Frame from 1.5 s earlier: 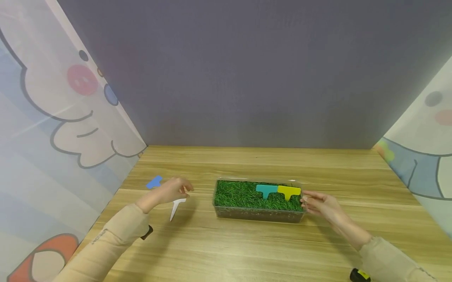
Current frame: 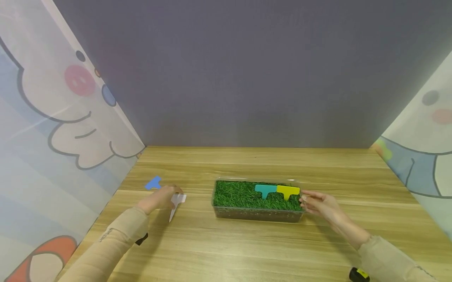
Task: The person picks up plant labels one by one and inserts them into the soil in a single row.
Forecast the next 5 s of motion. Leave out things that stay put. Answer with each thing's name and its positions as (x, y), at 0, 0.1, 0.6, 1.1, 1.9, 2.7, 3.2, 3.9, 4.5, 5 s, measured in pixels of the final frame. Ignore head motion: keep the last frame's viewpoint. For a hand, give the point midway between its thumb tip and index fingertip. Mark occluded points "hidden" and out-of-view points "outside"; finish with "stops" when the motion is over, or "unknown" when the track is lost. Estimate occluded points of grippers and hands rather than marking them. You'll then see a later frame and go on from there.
white T-shaped plant label: (177, 202) (177, 202) (177, 201) (177, 201) (175, 199) (175, 197) (180, 190) (192, 180) (204, 173) (218, 172)
left hand: (174, 205) (174, 205) (175, 205) (173, 205) (171, 202) (174, 195) (177, 188) (190, 178) (202, 171) (217, 171)

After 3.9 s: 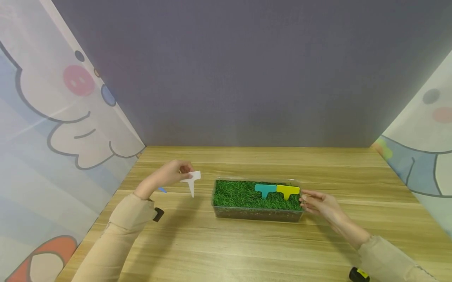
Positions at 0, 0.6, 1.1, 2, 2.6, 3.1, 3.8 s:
white T-shaped plant label: (191, 180) (203, 172) (217, 172) (238, 177) (244, 181) (245, 183) (245, 187)
left hand: (189, 178) (202, 171) (216, 170) (240, 176) (246, 180) (247, 183) (247, 188)

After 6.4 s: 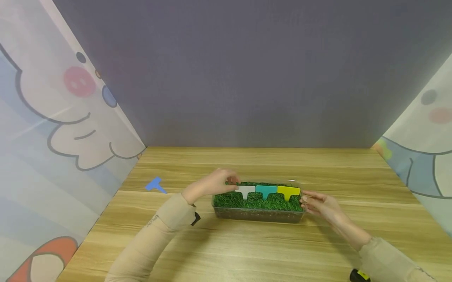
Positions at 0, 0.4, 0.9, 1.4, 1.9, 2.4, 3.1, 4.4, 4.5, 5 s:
left hand: (239, 189) (225, 189) (203, 187) (183, 184) (167, 182) (155, 182) (150, 182) stops

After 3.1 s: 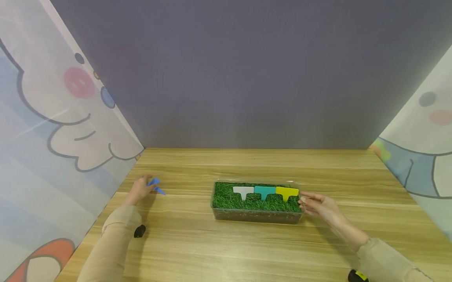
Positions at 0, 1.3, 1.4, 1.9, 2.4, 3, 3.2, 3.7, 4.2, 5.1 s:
blue T-shaped plant label: (155, 185) (154, 185) (154, 185) (153, 185) (154, 184) (155, 182) (158, 182) (164, 179) (174, 172) (198, 167)
left hand: (148, 184) (150, 187) (149, 187) (149, 187) (148, 184) (150, 180) (153, 178) (160, 175) (172, 169) (198, 163)

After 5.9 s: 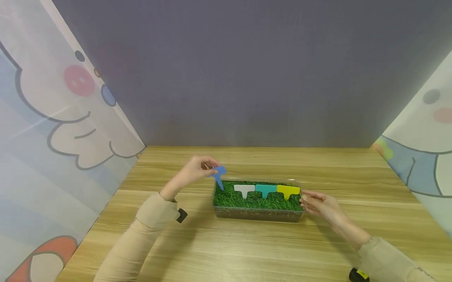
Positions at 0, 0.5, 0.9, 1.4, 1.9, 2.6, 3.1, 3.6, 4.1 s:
blue T-shaped plant label: (218, 175) (223, 179) (223, 183) (225, 186) stops
left hand: (218, 172) (223, 178) (224, 182) (226, 186) (227, 188) stops

